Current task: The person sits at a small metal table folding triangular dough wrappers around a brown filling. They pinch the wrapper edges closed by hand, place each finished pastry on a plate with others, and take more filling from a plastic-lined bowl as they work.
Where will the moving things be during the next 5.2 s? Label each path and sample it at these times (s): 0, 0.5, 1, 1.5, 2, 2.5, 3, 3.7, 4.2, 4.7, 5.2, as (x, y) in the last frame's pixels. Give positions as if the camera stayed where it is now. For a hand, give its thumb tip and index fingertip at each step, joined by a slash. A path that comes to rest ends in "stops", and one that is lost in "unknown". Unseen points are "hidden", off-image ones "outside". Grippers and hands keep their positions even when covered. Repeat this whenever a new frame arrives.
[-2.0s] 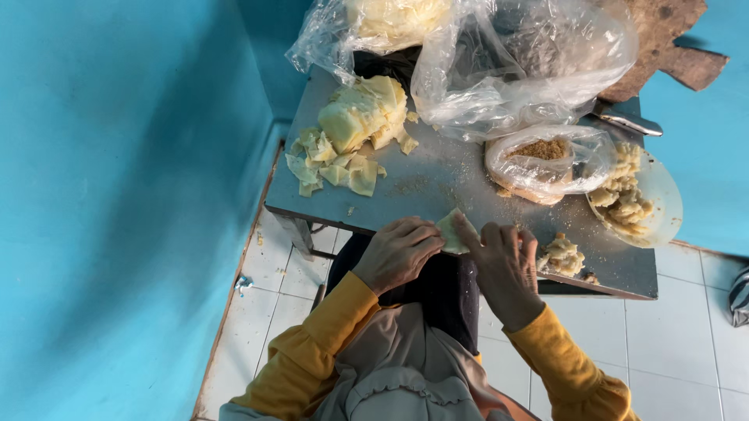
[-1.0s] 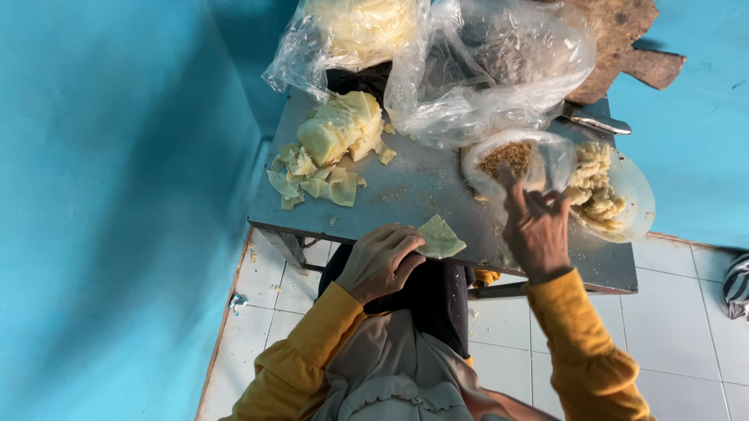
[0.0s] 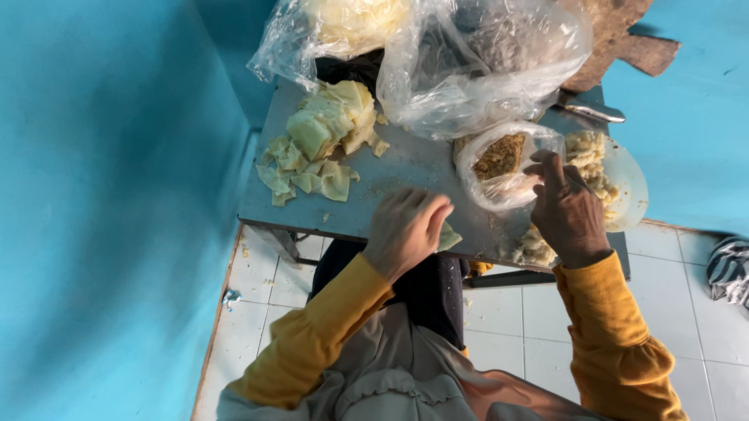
triangular dough wrapper: (448, 236) (448, 236) (448, 236) (448, 236) (448, 236) (431, 232) (434, 231) (433, 232) (435, 231) (431, 226) (431, 226)
left hand: (449, 207)/(444, 205) (478, 116)/(474, 126) (458, 106)/(468, 108) (472, 180)/(455, 124) (476, 174)/(451, 116) (409, 233)/(399, 224) (415, 238)/(403, 231) (414, 235)/(407, 232) (419, 229)/(412, 225) (421, 223)/(408, 223) (416, 215)/(395, 199)
right hand: (542, 183)/(546, 156) (546, 163)/(590, 123) (564, 160)/(606, 146) (517, 207)/(540, 149) (534, 174)/(553, 137) (519, 176)/(529, 125) (495, 187)/(519, 140) (462, 238)/(463, 205) (462, 236)/(469, 198) (424, 220)/(452, 176) (426, 206)/(454, 167)

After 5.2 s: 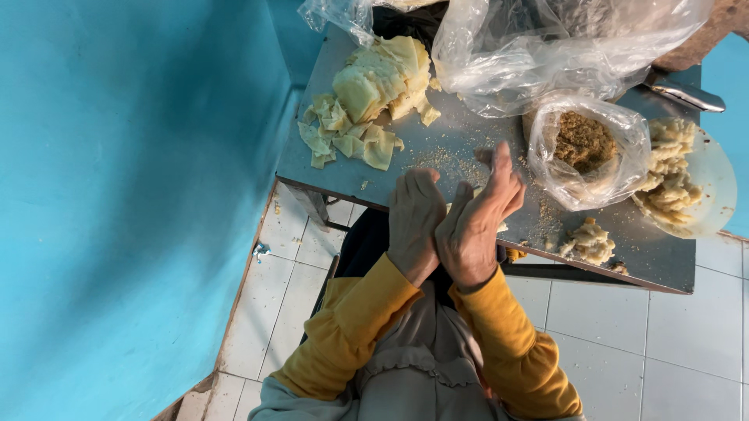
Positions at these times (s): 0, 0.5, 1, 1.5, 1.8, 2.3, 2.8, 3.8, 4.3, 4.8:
left hand: (455, 194)/(435, 174) (439, 209)/(422, 198) (446, 213)/(441, 209) (456, 228)/(468, 216) (459, 230)/(466, 223) (458, 231)/(461, 220) (452, 214)/(462, 202) (451, 229)/(454, 218) (466, 240)/(453, 216) (465, 221)/(465, 188)
right hand: (468, 185)/(507, 146) (508, 233)/(539, 186) (502, 231)/(518, 187) (492, 226)/(503, 183) (472, 237)/(494, 189) (486, 230)/(502, 187) (477, 219)/(503, 178) (481, 224)/(493, 186) (477, 253)/(487, 214) (494, 228)/(481, 187)

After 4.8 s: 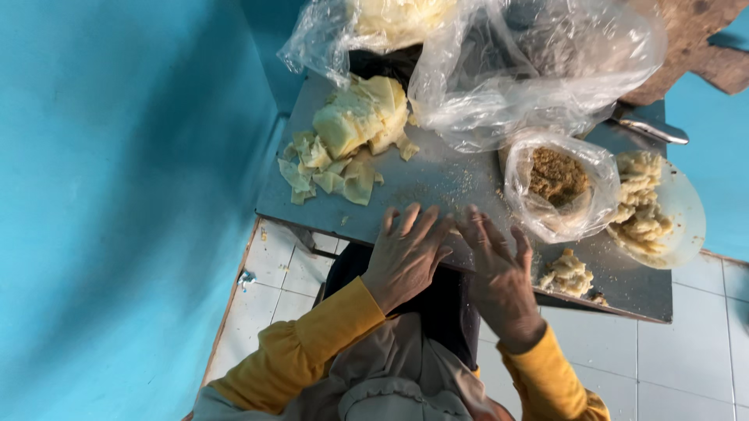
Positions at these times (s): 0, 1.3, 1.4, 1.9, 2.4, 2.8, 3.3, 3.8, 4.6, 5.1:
stack of dough wrappers: (338, 127) (358, 123) (401, 159) (433, 220) (490, 195) (432, 214) (436, 226) (378, 184) (368, 183) (368, 183)
triangular dough wrapper: hidden hidden hidden hidden hidden hidden hidden (506, 203) (453, 248) (456, 248)
left hand: (449, 250)/(448, 217) (343, 133)/(332, 123) (388, 175)/(373, 162) (405, 209)/(429, 169) (409, 241)/(410, 190) (424, 220)/(424, 186) (440, 236)/(443, 203) (374, 181)/(348, 150) (430, 264)/(431, 259) (433, 263)/(437, 255)
right hand: (478, 257)/(463, 217) (449, 201)/(469, 156) (443, 199)/(462, 157) (441, 233)/(473, 176) (491, 199)/(515, 131) (488, 223)/(515, 171) (460, 240)/(487, 188) (509, 217)/(548, 182) (552, 320)/(541, 277) (498, 261)/(464, 236)

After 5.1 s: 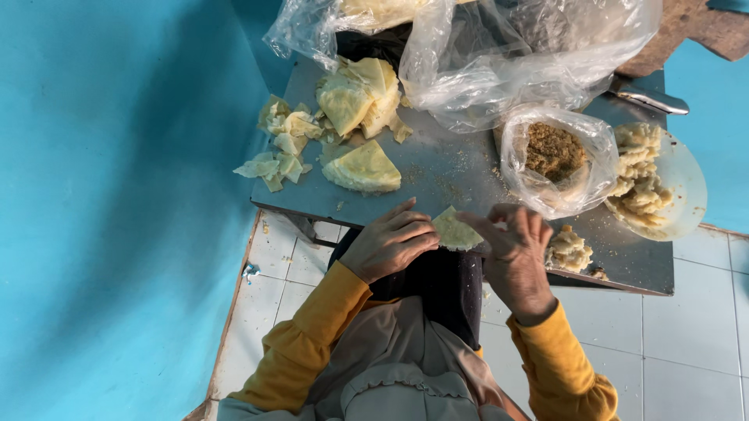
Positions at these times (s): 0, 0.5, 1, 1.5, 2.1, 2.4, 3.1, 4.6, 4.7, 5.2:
triangular dough wrapper: (455, 230) (455, 230) (455, 231) (457, 231) (452, 228) (449, 226) (452, 226) (453, 216) stops
left hand: (433, 247)/(437, 238) (436, 246)/(438, 238) (436, 247)/(435, 240) (438, 246)/(433, 239) (440, 241)/(433, 237) (439, 240)/(432, 237) (436, 243)/(438, 236) (439, 235)/(442, 225) stops
right hand: (498, 242)/(463, 218) (486, 241)/(462, 209) (562, 175)/(551, 165) (561, 153)/(581, 132) (468, 253)/(469, 227) (470, 248)/(470, 223) (471, 248)/(455, 226) (459, 230)/(467, 188) (463, 226)/(470, 173) (460, 229)/(468, 190)

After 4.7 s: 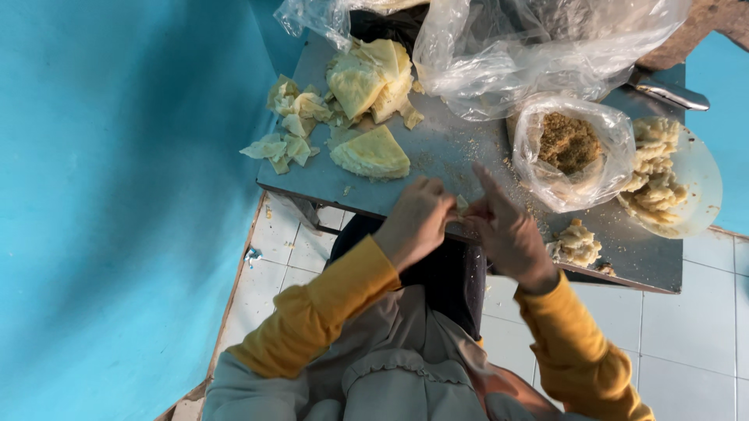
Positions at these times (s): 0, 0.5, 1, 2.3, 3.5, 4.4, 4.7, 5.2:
triangular dough wrapper: (459, 208) (459, 205) (458, 206) (467, 191) (521, 21) stops
left hand: (445, 220)/(448, 212) (443, 225)/(447, 214) (444, 230)/(443, 221) (397, 170)/(398, 139) (375, 153)/(359, 122) (452, 204)/(455, 194) (451, 208)/(455, 195) (440, 203)/(443, 199)
right hand: (468, 217)/(479, 163) (466, 220)/(477, 180) (468, 224)/(470, 180) (495, 206)/(487, 157) (396, 146)/(401, 108) (471, 214)/(497, 176) (468, 218)/(503, 176) (472, 219)/(512, 174)

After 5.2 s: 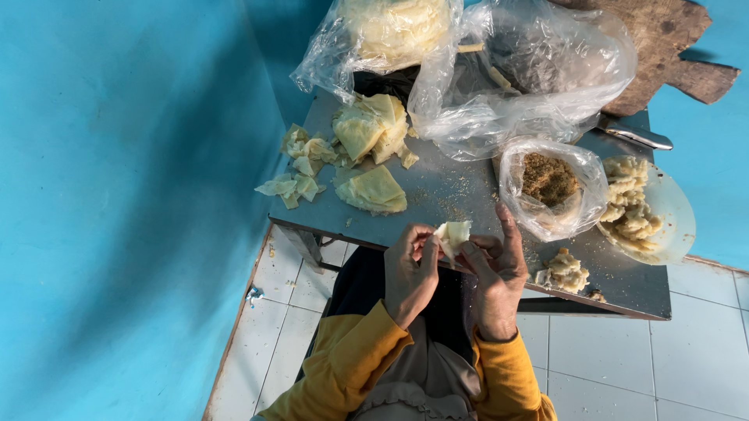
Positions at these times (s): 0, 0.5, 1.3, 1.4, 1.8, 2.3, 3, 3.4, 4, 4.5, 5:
triangular dough wrapper: (454, 235) (485, 243) (456, 243) stops
left hand: (437, 236)/(440, 233) (409, 210)/(410, 206) (442, 274)/(438, 261) (440, 275)/(437, 261) (435, 271)/(433, 258) (438, 268)/(436, 255) stops
right hand: (468, 251)/(503, 208) (507, 242)/(521, 215) (567, 318)/(547, 278) (562, 321)/(544, 277) (579, 331)/(551, 291) (520, 277)/(483, 245) (474, 259)/(461, 223) (486, 252)/(455, 221) (475, 265)/(450, 234) (464, 278)/(445, 234) (495, 240)/(472, 212)

